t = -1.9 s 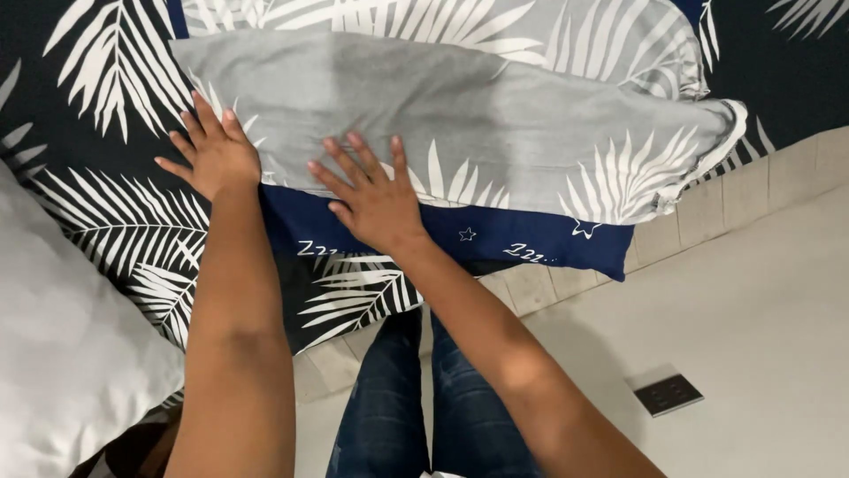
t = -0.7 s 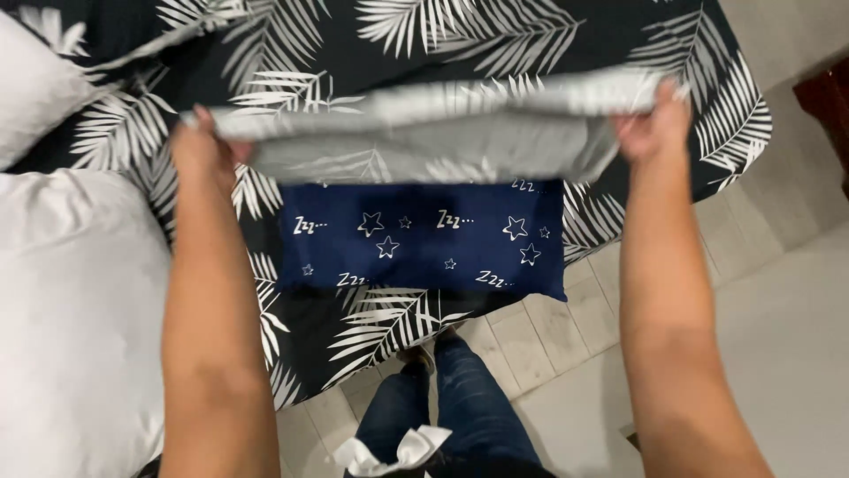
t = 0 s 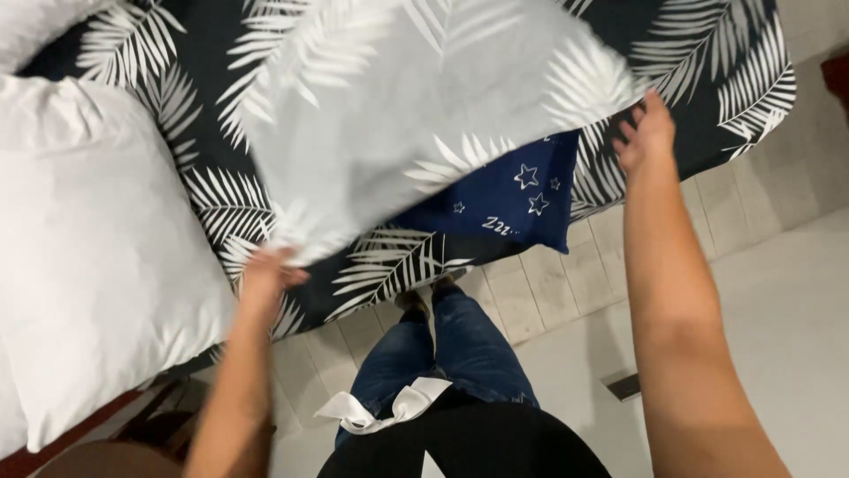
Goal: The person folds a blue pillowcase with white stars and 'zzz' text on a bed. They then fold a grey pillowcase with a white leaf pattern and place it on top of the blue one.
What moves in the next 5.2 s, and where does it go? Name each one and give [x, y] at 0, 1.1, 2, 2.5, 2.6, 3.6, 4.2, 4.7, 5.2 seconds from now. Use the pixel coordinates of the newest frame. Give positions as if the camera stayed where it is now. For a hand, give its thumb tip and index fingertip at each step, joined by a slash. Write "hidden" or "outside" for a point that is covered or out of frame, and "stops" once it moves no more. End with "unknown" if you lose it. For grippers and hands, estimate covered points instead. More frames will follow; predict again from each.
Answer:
grey pillowcase with white leaf pattern: [418, 93] [440, 132] [452, 93] [442, 149] [439, 125] [457, 52] [446, 118] [443, 113] [439, 109]
left hand: [285, 250]/[288, 250] [288, 151]/[291, 146] [208, 118]/[204, 113] [312, 229]/[316, 223] [315, 164]/[313, 162] [357, 51]/[349, 50] [347, 167]/[320, 151] [362, 58]/[353, 57] [363, 66]/[358, 47]
right hand: [653, 91]/[644, 95] [535, 239]/[515, 223] [682, 141]/[679, 138] [549, 241]/[549, 240] [559, 182]/[559, 179] [549, 50]/[558, 35] [534, 181]/[571, 158] [540, 91]/[559, 78] [545, 77]/[541, 74]

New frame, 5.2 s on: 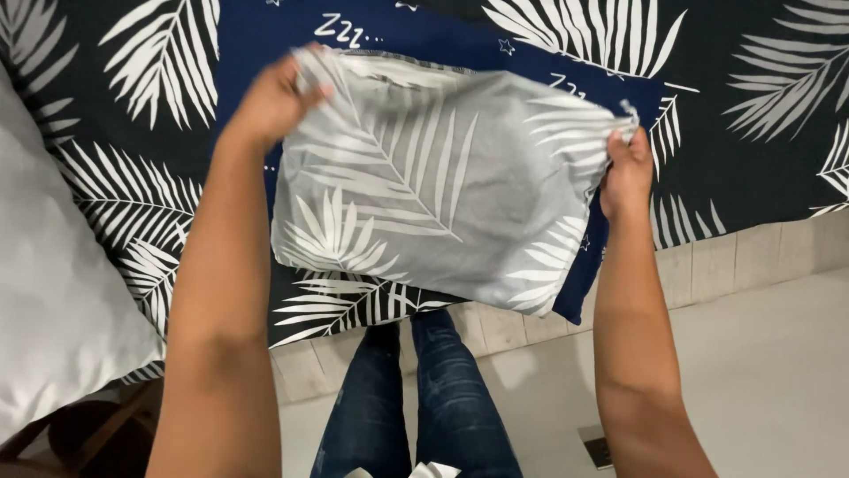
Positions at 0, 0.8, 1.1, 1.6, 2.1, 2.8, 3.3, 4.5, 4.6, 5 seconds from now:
grey pillowcase with white leaf pattern: [444, 179] [455, 170] [455, 170] [455, 170] [455, 170] [455, 170] [455, 170] [455, 170] [455, 170] [466, 175]
left hand: [331, 89]/[327, 53] [561, 190]/[561, 146] [376, 70]/[356, 34] [372, 77]/[352, 41] [370, 77]/[351, 45] [514, 158]/[503, 118] [361, 158]/[342, 120] [465, 243]/[462, 212] [408, 220]/[388, 187] [303, 148]/[293, 131]
right hand: [612, 131]/[607, 125] [530, 157]/[555, 127] [527, 150]/[548, 119] [424, 106]/[430, 67] [552, 79]/[567, 57] [564, 168]/[587, 143] [571, 171]/[596, 144] [570, 207]/[606, 194] [570, 209]/[607, 196] [592, 189]/[630, 185]

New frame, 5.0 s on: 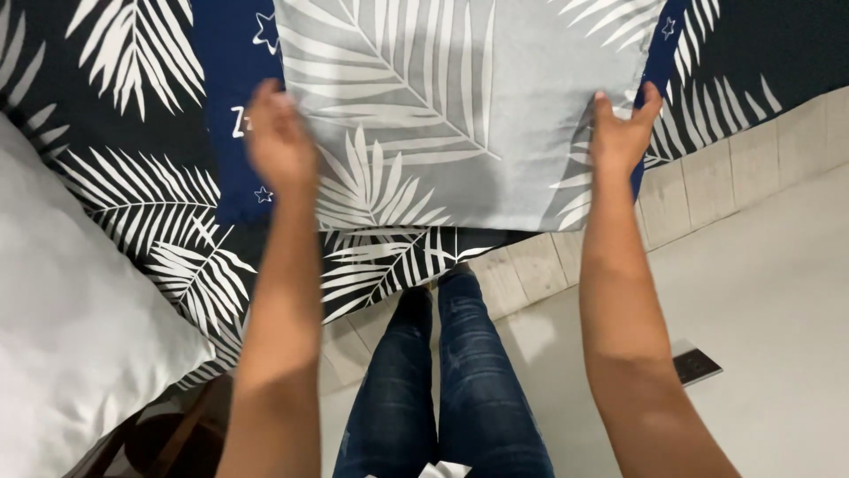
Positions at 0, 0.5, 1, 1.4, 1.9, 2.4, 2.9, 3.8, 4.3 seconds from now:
grey pillowcase with white leaf pattern: [458, 96] [483, 86] outside [425, 58] stops
left hand: [276, 96]/[264, 84] outside [195, 2]/outside [292, 184]/[297, 160] [478, 128]/[468, 78] [346, 128]/[320, 89] [569, 74]/[570, 21] [520, 25]/outside outside
right hand: [603, 96]/[646, 82] outside unknown

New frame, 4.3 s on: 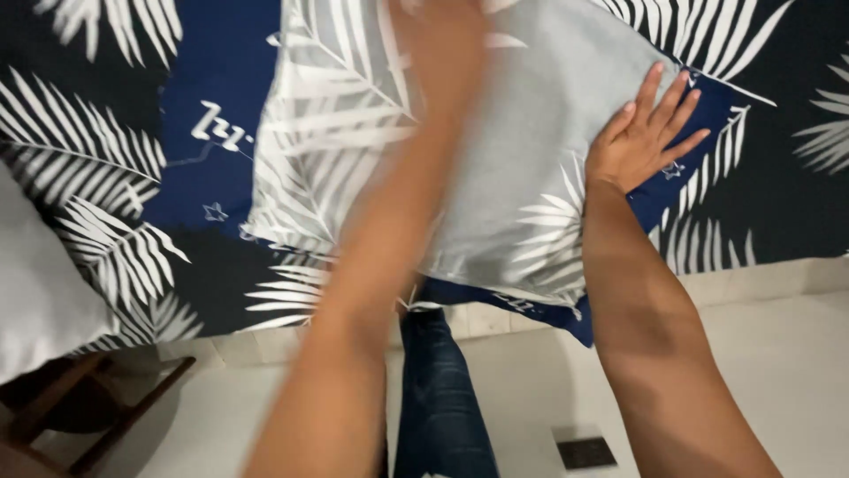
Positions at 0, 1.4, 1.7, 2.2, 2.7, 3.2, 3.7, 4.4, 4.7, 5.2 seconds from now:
left hand: [496, 28]/outside [342, 86]/[317, 31] [564, 271]/[582, 232] [333, 183]/[315, 137] [336, 181]/[323, 134] [328, 203]/[307, 162] [516, 174]/[533, 123] [383, 81]/[369, 32] [621, 134]/[624, 81] outside
right hand: [637, 103]/[661, 65] [596, 226]/[647, 208] [589, 220]/[640, 200] [586, 217]/[637, 196] [585, 215]/[635, 195] [589, 215]/[639, 195] [586, 215]/[639, 194] [626, 76]/[666, 32] [633, 90]/[665, 47] [640, 87]/[680, 47]

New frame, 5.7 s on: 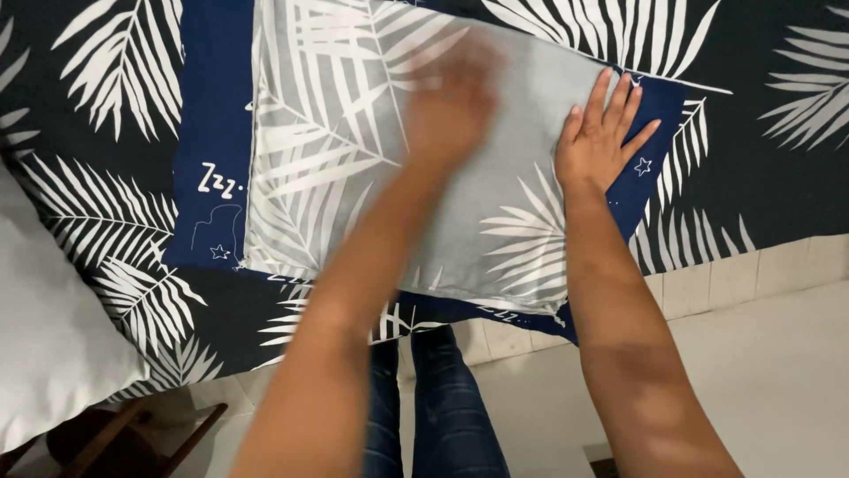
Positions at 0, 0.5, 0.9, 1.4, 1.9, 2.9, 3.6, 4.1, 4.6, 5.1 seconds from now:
grey pillowcase with white leaf pattern: [418, 157] [431, 171] [397, 227] [404, 241] [408, 233] [424, 187] stops
left hand: [493, 98]/[490, 52] [275, 22]/[271, 17] [207, 191]/[205, 171] [228, 271]/[234, 258] [263, 183]/[246, 171] [443, 167]/[440, 120] [342, 143]/[322, 101] [535, 225]/[543, 179] [293, 143]/[273, 102] [296, 132]/[275, 91]
right hand: [576, 111]/[608, 71] [601, 97]/[615, 81] [608, 266]/[607, 252] [556, 328]/[553, 312] [555, 247]/[570, 237] [491, 190]/[522, 154] [482, 176]/[501, 143] [558, 183]/[596, 157] [519, 177]/[538, 144] [555, 174]/[588, 140]

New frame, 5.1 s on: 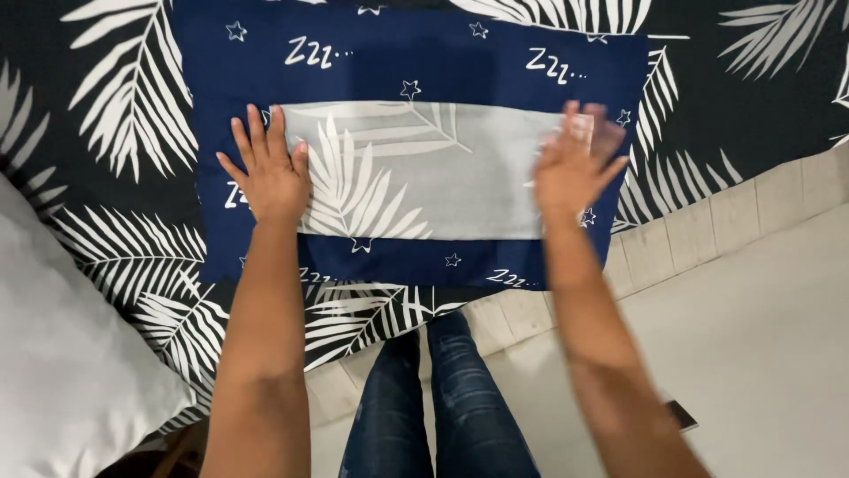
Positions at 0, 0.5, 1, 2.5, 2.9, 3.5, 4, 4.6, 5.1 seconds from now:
grey pillowcase with white leaf pattern: [427, 170] [433, 146] [426, 172] [426, 172] [426, 172] [426, 172] [426, 172] [426, 172] [436, 175]
left hand: [304, 141]/[278, 107] [248, 134]/[232, 119] [280, 223]/[281, 192] [317, 141]/[293, 104] [548, 188]/[538, 142] [325, 140]/[295, 104] [335, 130]/[298, 96] [335, 135]/[320, 93] [301, 166]/[286, 151]
right hand: [548, 138]/[572, 101] [633, 117]/[661, 107] [606, 220]/[586, 204] [556, 156]/[588, 127] [553, 156]/[584, 125] [513, 144]/[528, 114] [538, 155]/[574, 122] [542, 150]/[581, 117] [408, 173]/[428, 122]

